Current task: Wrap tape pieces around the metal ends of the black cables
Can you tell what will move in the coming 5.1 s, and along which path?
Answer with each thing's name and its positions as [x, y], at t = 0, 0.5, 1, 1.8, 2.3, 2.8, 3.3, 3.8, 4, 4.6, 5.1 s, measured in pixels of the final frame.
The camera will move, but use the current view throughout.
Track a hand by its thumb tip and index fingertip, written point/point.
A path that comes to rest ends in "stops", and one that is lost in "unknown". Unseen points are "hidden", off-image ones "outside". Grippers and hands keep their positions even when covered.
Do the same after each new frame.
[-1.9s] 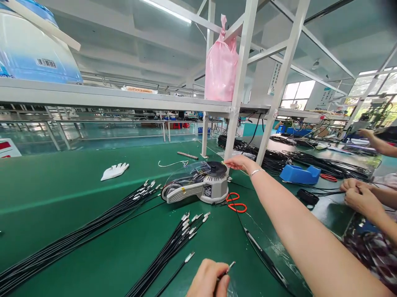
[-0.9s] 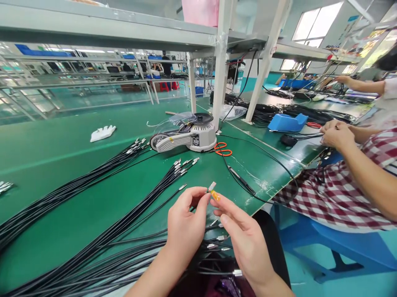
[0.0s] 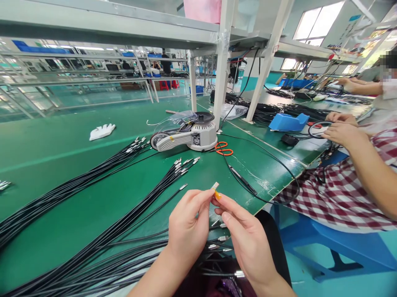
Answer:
black cable with metal end: [213, 188] [212, 186] [211, 186] [211, 188] [210, 187] [212, 208] [224, 196] [228, 203] [228, 205] [225, 207] [228, 209]
piece of yellow tape: [217, 196] [215, 193] [214, 190] [212, 189] [210, 187] [212, 209] [224, 196] [228, 203] [228, 204] [228, 205] [229, 208]
left hand: [208, 200]/[217, 193] [208, 199]/[216, 187] [210, 196]/[212, 191] [210, 194]/[211, 200] [209, 192]/[212, 200] [208, 211]/[200, 230] [220, 203]/[223, 202] [225, 211]/[231, 208] [224, 204]/[229, 209] [220, 213]/[225, 214] [225, 213]/[227, 220]
right hand: [224, 213]/[218, 197] [222, 212]/[218, 197] [223, 192]/[218, 190] [216, 190]/[214, 193] [214, 188]/[212, 191] [213, 209]/[210, 205] [233, 191]/[228, 191] [232, 203]/[231, 201] [234, 203]/[232, 205] [234, 201]/[232, 204] [235, 203]/[234, 207]

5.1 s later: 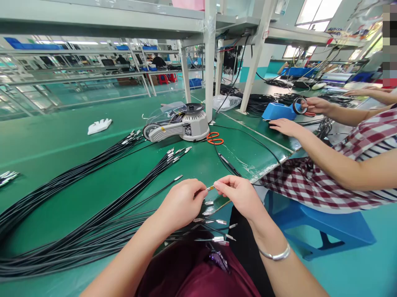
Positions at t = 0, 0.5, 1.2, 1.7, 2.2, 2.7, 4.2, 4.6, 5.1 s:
left hand: [206, 191]/[208, 198] [207, 193]/[209, 199] [208, 194]/[209, 201] [209, 192]/[209, 201] [208, 192]/[207, 201] [209, 190]/[209, 198] [211, 192]/[213, 199] [212, 194]/[212, 206] [208, 194]/[213, 201]
right hand: [214, 183]/[215, 188] [215, 185]/[216, 189] [215, 185]/[217, 189] [215, 183]/[216, 188] [214, 184]/[216, 189] [213, 182]/[214, 186] [215, 186]/[216, 190] [214, 189]/[215, 193] [215, 193]/[216, 198]

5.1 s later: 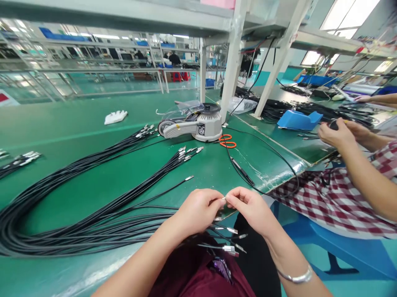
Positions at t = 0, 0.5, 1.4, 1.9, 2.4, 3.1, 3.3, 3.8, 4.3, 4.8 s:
black cable with metal end: [185, 180] [189, 179] [186, 176] hidden hidden [177, 170] [176, 176] [176, 181] [170, 183] [172, 181]
piece of yellow tape: hidden hidden hidden hidden hidden [184, 179] [186, 181] [190, 172] [177, 177] [188, 181]
left hand: [221, 197]/[224, 205] [186, 178]/[188, 182] [186, 177]/[189, 179] unknown
right hand: [227, 198]/[228, 203] [221, 180]/[218, 180] [213, 130]/[211, 135] [216, 101]/[216, 104] [219, 91]/[220, 96] [187, 199]/[189, 181] [188, 205]/[190, 185] [189, 203]/[189, 177] [185, 207]/[175, 182] [192, 205]/[192, 185]

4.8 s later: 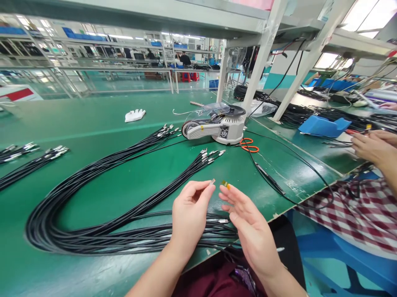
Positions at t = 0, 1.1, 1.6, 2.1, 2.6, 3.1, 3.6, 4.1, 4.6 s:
black cable with metal end: [211, 184] [214, 188] [217, 187] [217, 187] [217, 186] [217, 185] [215, 185] [220, 186] [218, 185]
piece of yellow tape: [226, 185] [224, 193] [220, 192] [221, 193] [220, 192] [220, 193] [215, 186] [217, 186] [219, 187]
left hand: [214, 187]/[214, 184] [213, 194]/[214, 192] [212, 198]/[220, 195] [211, 198]/[223, 194] [211, 198]/[222, 192] [212, 198]/[222, 188] [211, 195]/[216, 184] [214, 198]/[220, 193] [215, 194]/[218, 190]
right hand: [232, 210]/[231, 189] [231, 220]/[230, 197] [224, 222]/[224, 196] [224, 223]/[224, 197] [224, 222]/[224, 197] [224, 222]/[224, 198] [229, 215]/[226, 195] [216, 188]/[219, 191] [223, 191]/[222, 195]

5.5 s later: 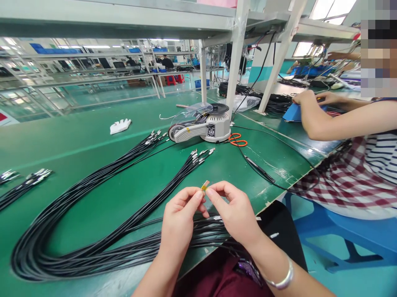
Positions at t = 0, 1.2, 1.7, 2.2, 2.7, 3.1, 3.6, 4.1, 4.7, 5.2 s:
black cable with metal end: [204, 188] [204, 196] [212, 194] [221, 206] [226, 211] [226, 211] [229, 212] [232, 213] [228, 210] hidden
piece of yellow tape: [204, 188] [204, 196] [212, 194] [224, 204] [228, 209] [229, 209] [231, 212] hidden hidden hidden
left hand: [203, 192]/[205, 198] [204, 199]/[204, 214] [212, 199]/[212, 207] [218, 214]/[216, 210] [226, 214]/[226, 221] [226, 214]/[227, 221] [229, 214]/[230, 223] [231, 214]/[233, 226] [227, 212]/[229, 220] [187, 173]/[177, 167]
right hand: [209, 191]/[207, 195] [207, 199]/[205, 190] [221, 191]/[213, 188] [228, 200]/[230, 206] [233, 206]/[235, 211] [233, 206]/[235, 212] [234, 208]/[236, 214] [234, 210]/[235, 217] [232, 207]/[233, 213] [254, 219]/[258, 227]

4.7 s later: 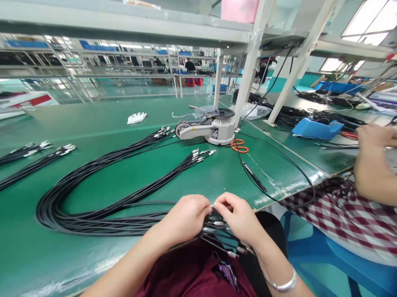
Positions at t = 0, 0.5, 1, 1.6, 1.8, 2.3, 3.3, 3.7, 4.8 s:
left hand: [211, 207]/[212, 216] [184, 168]/[176, 161] [182, 164]/[184, 166] [181, 169]/[186, 166] stops
right hand: [217, 204]/[216, 210] [235, 219]/[237, 227] unknown

